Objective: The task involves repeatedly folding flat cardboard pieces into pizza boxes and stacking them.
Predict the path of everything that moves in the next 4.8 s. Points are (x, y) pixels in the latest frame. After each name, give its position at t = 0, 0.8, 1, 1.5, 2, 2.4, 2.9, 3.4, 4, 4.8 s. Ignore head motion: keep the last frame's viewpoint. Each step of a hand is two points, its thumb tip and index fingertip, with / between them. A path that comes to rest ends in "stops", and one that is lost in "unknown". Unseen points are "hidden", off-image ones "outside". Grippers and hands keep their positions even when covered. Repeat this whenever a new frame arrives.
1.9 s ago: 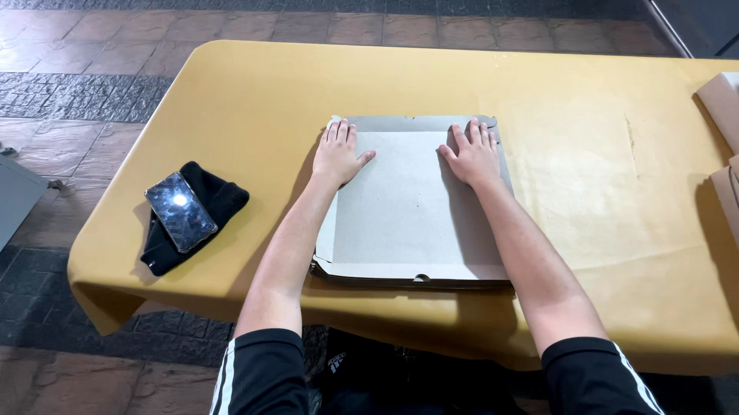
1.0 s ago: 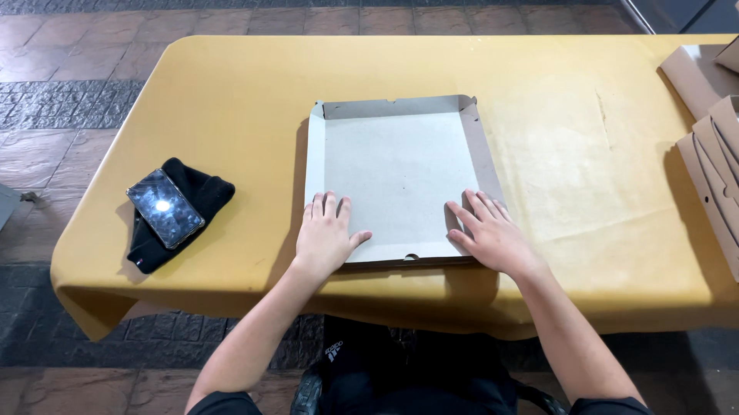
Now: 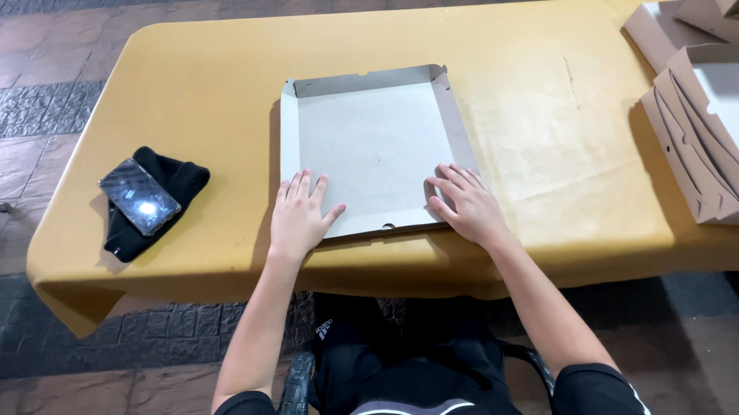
stack of cardboard pizza trays: (696, 144) outside outside outside (723, 142) (689, 157) stops
cardboard pizza tray: (716, 98) outside outside outside (738, 129) (721, 127) (729, 120) (668, 81) (386, 143) (384, 144)
left hand: (345, 207)/(325, 181) (559, 245)/(560, 242) (588, 250)/(592, 246) (576, 255)/(586, 243) (572, 244)/(583, 233) (571, 244)/(582, 233) (554, 235)/(566, 223) (497, 205)/(505, 188) (373, 190)/(359, 168) (432, 205)/(430, 197)
right hand: (431, 200)/(428, 180) outside outside (714, 208)/(738, 213) (633, 214)/(651, 218) (627, 200)/(633, 212) (658, 179)/(675, 186) (647, 171)/(666, 179) (467, 188)/(472, 183) (465, 194)/(461, 186)

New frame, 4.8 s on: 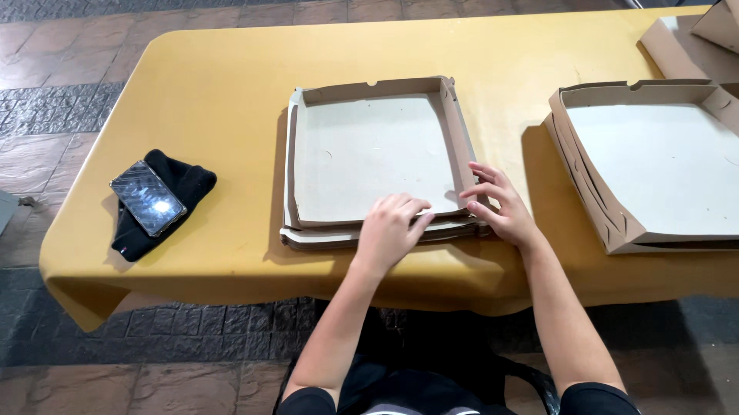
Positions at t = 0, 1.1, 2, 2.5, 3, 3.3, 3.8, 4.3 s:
cardboard pizza tray: (376, 156) (372, 156) (371, 165) (369, 164) (370, 163) (365, 161) (362, 158) (381, 168)
left hand: (431, 215)/(430, 207) (400, 207)/(400, 194) (284, 213)/(296, 219) (294, 211)/(302, 217) (297, 208)/(302, 214) (278, 210)/(298, 209) (289, 220)/(298, 219) (374, 245)/(378, 246)
right hand: (466, 206)/(462, 197) (483, 207)/(464, 184) (322, 241)/(314, 231) (306, 239)/(293, 223) (311, 249)/(299, 232) (337, 237)/(333, 227) (370, 220)/(372, 202) (419, 234)/(441, 213)

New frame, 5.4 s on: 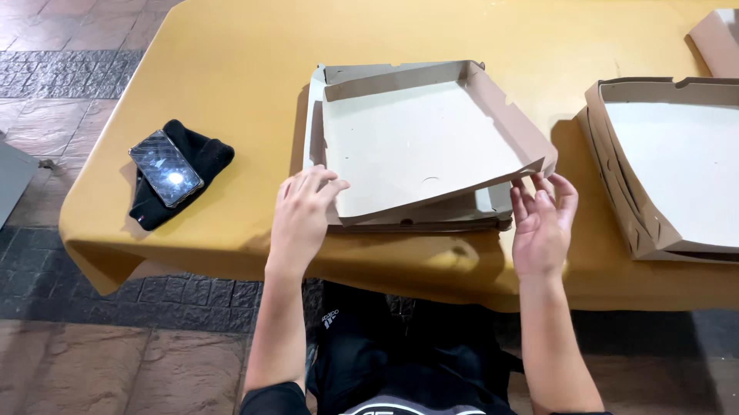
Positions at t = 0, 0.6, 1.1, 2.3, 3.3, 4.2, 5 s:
cardboard pizza tray: (425, 141) (433, 149) (393, 137) (403, 140) (390, 144) stops
left hand: (328, 194)/(344, 189) (397, 237)/(394, 230) (458, 215)/(456, 209) (475, 206)/(467, 208) (308, 197)/(318, 203) (312, 185)/(324, 196) (350, 198)/(328, 193)
right hand: (542, 194)/(556, 178) (510, 185)/(570, 154) (492, 193)/(490, 171) (514, 197)/(514, 180) (331, 225)/(325, 203) (322, 224)/(314, 205) (396, 189)/(391, 178)

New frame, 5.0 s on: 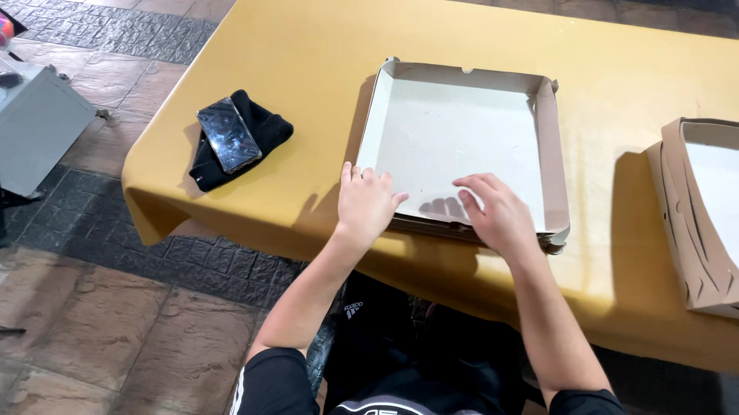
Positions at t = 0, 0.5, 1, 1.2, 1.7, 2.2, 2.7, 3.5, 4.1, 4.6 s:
cardboard pizza tray: (460, 148) (465, 150) (467, 151) (470, 150) (468, 150) (474, 153) stops
cardboard pizza tray: (712, 202) (712, 202) (712, 202) (712, 202) (712, 202) (712, 202) (712, 202) outside outside (582, 145)
left hand: (404, 197)/(382, 188) (421, 208)/(394, 179) (425, 210)/(399, 179) (424, 208)/(399, 178) (423, 206)/(400, 176) (429, 204)/(421, 185) (622, 284)/(636, 261) (720, 298)/outside (596, 250)/(607, 238) (430, 219)/(435, 210)
right hand: (459, 196)/(454, 184) (505, 211)/(515, 193) (504, 215)/(513, 193) (504, 216)/(513, 193) (506, 214)/(513, 190) (567, 225)/(581, 204) (662, 249)/(658, 243) (641, 253)/(644, 252) (614, 253)/(618, 266) (627, 250)/(621, 254)

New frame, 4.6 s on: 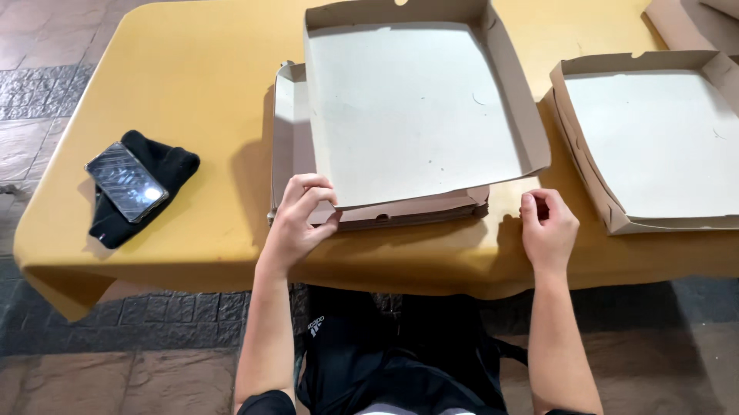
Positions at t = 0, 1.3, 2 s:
cardboard pizza tray: (416, 106) (361, 135) (362, 135)
left hand: (337, 212)/(335, 203) (312, 208)/(309, 200) (451, 191)/(452, 181)
right hand: (529, 194)/(527, 199) (462, 183)/(461, 164) (463, 182)/(463, 165)

